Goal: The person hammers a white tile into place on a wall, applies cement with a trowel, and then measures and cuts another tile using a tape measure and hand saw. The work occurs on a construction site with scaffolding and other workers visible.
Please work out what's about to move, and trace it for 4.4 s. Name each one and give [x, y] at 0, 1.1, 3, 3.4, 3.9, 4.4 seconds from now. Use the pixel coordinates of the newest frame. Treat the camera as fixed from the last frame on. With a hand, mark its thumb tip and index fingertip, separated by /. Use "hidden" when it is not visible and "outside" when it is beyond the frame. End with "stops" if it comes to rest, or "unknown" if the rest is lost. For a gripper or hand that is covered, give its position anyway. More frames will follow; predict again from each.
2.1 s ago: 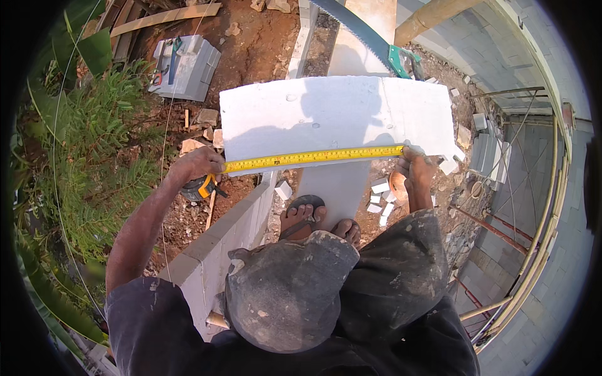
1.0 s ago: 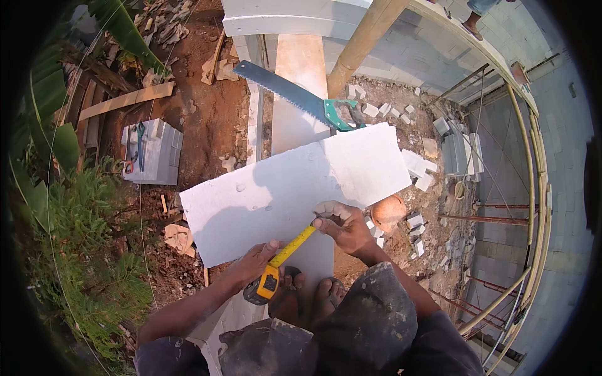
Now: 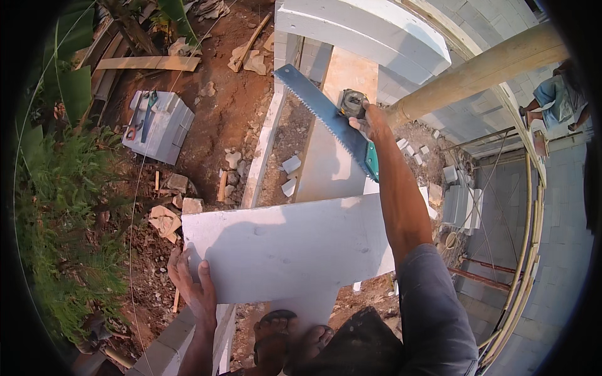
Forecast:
hand saw with green handle: [334, 120] [350, 129] [378, 291] [375, 295] [368, 300] [386, 273]
large white concrete block: [292, 248] [301, 242] [300, 222] [300, 214] [303, 217] hidden
left hand: [202, 262]/[183, 249] [192, 266]/[180, 265] [183, 218]/[187, 212] [178, 209]/[184, 207] [179, 209]/[185, 206] unknown
right hand: [361, 103]/[357, 109] [391, 142]/[400, 129] [375, 344]/[388, 326] [373, 358]/[383, 344] [363, 368]/[376, 354] [388, 347]/[398, 317]

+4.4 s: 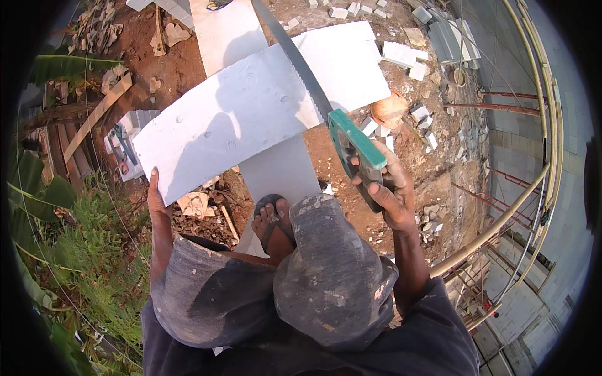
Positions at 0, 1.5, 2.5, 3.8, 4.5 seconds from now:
hand saw with green handle: [318, 96] [341, 145] [325, 126] [348, 122] [330, 124]
right hand: [373, 185]/[372, 141] [389, 232]/[373, 226] [357, 218]/[352, 209] [320, 217]/[321, 207] [341, 223]/[345, 217]

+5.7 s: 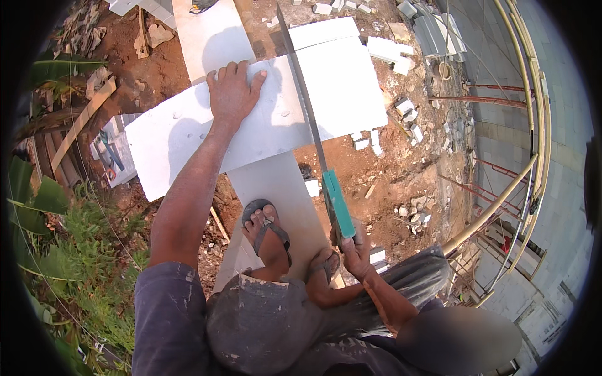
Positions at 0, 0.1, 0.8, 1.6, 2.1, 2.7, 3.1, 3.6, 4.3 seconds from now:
hand saw with green handle: [316, 139] [316, 140] [309, 110] [310, 114] [308, 96] [306, 81] [312, 94] [309, 102] [333, 137]
left hand: [259, 72]/[244, 64] [257, 73]/[242, 67] [256, 73]/[241, 68] [257, 73]/[242, 64] [266, 75]/[248, 66] [272, 73]/[252, 64] [268, 65]/[246, 54] [265, 79]/[243, 67] [277, 69]/[256, 59]
right hand: [344, 239]/[338, 223] [344, 244]/[337, 224] [341, 196]/[329, 193] [344, 198]/[330, 181] [337, 175]/[328, 177] [347, 149]/[335, 160] [354, 160]/[339, 154] [351, 171]/[338, 169] [378, 216]/[360, 214]

